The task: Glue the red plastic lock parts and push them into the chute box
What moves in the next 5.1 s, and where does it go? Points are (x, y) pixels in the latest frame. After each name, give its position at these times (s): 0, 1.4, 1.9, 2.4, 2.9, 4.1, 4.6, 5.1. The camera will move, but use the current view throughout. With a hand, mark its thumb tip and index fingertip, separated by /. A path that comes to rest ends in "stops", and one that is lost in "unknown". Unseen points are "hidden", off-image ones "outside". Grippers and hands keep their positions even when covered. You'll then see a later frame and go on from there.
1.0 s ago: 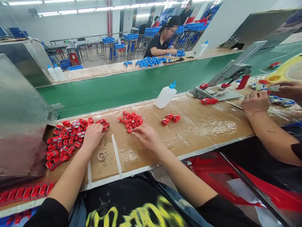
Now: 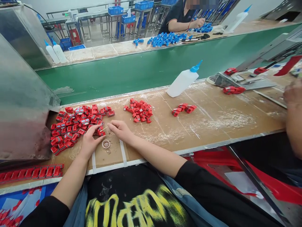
red plastic lock body: (100, 131) hidden (96, 129) (112, 119) (112, 123) (104, 119) (108, 122) (120, 129)
right hand: (108, 125)/(114, 131) (132, 123)/(133, 124) unknown

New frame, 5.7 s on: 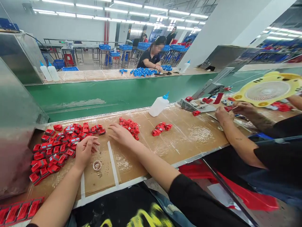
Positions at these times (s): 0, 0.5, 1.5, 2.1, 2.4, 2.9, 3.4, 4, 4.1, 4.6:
thin glue applicator stick: hidden hidden (105, 141) (106, 140) (106, 141) (103, 159) hidden hidden hidden hidden
left hand: (92, 137)/(97, 138) (104, 144)/(100, 132) (105, 148)/(104, 139) (105, 149)/(103, 140) (105, 148)/(103, 139) (105, 143)/(101, 136) (106, 144)/(101, 135) (98, 144)/(96, 134) stops
right hand: (110, 135)/(108, 129) (102, 145)/(98, 141) (109, 138)/(116, 143) (107, 137)/(115, 142) (108, 137)/(116, 142) (107, 158)/(113, 153) (128, 139)/(124, 136) (100, 135)/(101, 137) (100, 136)/(100, 137) (99, 140)/(100, 141)

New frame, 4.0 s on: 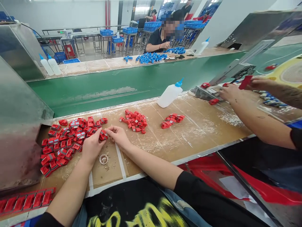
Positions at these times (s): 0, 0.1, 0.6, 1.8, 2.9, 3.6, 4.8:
red plastic lock body: (103, 135) (103, 135) (103, 136) (105, 139) (161, 128) stops
red plastic lock body: hidden hidden hidden hidden (107, 132) (102, 136) (105, 138)
thin glue applicator stick: hidden hidden hidden hidden hidden (105, 157) (110, 135)
left hand: (104, 139)/(101, 128) (103, 138)/(101, 128) (104, 138)/(101, 129) (112, 140)/(109, 133) (109, 138)/(106, 126) (107, 139)/(105, 127) (109, 142)/(108, 132)
right hand: (105, 130)/(106, 131) (105, 131)/(105, 131) (104, 135)/(105, 135) (107, 145)/(102, 132) (107, 134)/(105, 129) (105, 158)/(113, 157) (110, 134)/(119, 139)

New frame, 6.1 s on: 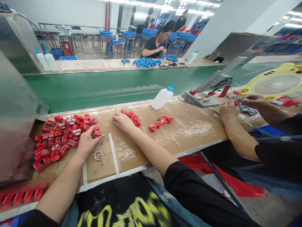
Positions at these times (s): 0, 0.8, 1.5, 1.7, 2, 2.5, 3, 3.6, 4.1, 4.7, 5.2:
red plastic lock body: (97, 132) (97, 133) (97, 133) (97, 132) (98, 131) (101, 130) (102, 130) (152, 137) hidden hidden hidden
red plastic lock body: hidden hidden hidden hidden hidden hidden hidden hidden (90, 126) (90, 133) (92, 138)
left hand: (104, 135)/(100, 126) (103, 135)/(98, 127) (97, 135)/(95, 127) (99, 135)/(96, 126) (100, 135)/(96, 126) (104, 134)/(100, 123) (104, 133)/(102, 126) (96, 129)/(89, 121) (93, 128)/(90, 119) (92, 138)/(89, 129) (97, 142)/(95, 132)
right hand: (115, 121)/(113, 120) (104, 127)/(102, 126) (100, 130)/(99, 132) (101, 130)/(100, 132) (101, 130)/(100, 131) (103, 132)/(96, 124) (101, 139)/(98, 123) (146, 142)/(148, 136) (187, 108)/(175, 123) (110, 152)/(119, 146) (100, 153)/(105, 154)

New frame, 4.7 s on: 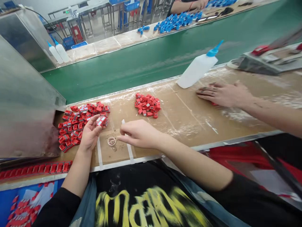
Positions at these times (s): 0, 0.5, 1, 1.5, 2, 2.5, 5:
red plastic lock body: (101, 121) (104, 126) (107, 128) (108, 128) (108, 127) (103, 124) (104, 120)
thin glue applicator stick: (115, 140) (111, 140) (114, 127) (112, 122) (114, 123) (112, 140) hidden
left hand: (103, 126)/(100, 117) (109, 129)/(106, 119) (109, 131)/(109, 122) (109, 131)/(110, 119) (109, 131)/(111, 119) (108, 127)/(102, 117) unknown
right hand: (120, 139)/(132, 133) (113, 140)/(118, 140) (116, 123)/(123, 128) (112, 123)/(118, 128) (114, 122)/(121, 127) (111, 138)/(120, 138) (110, 121)/(105, 116)

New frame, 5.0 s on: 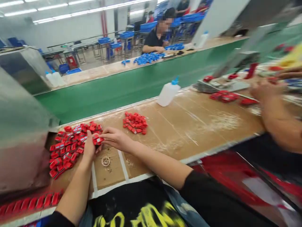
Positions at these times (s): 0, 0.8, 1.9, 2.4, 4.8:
red plastic lock body: (98, 139) (102, 141) (184, 122) (184, 122) hidden
red plastic lock body: hidden hidden (100, 143) (94, 146) hidden
right hand: (103, 140)/(98, 136) (106, 149)/(97, 134) (107, 158)/(113, 157) (108, 153)/(115, 155) unknown

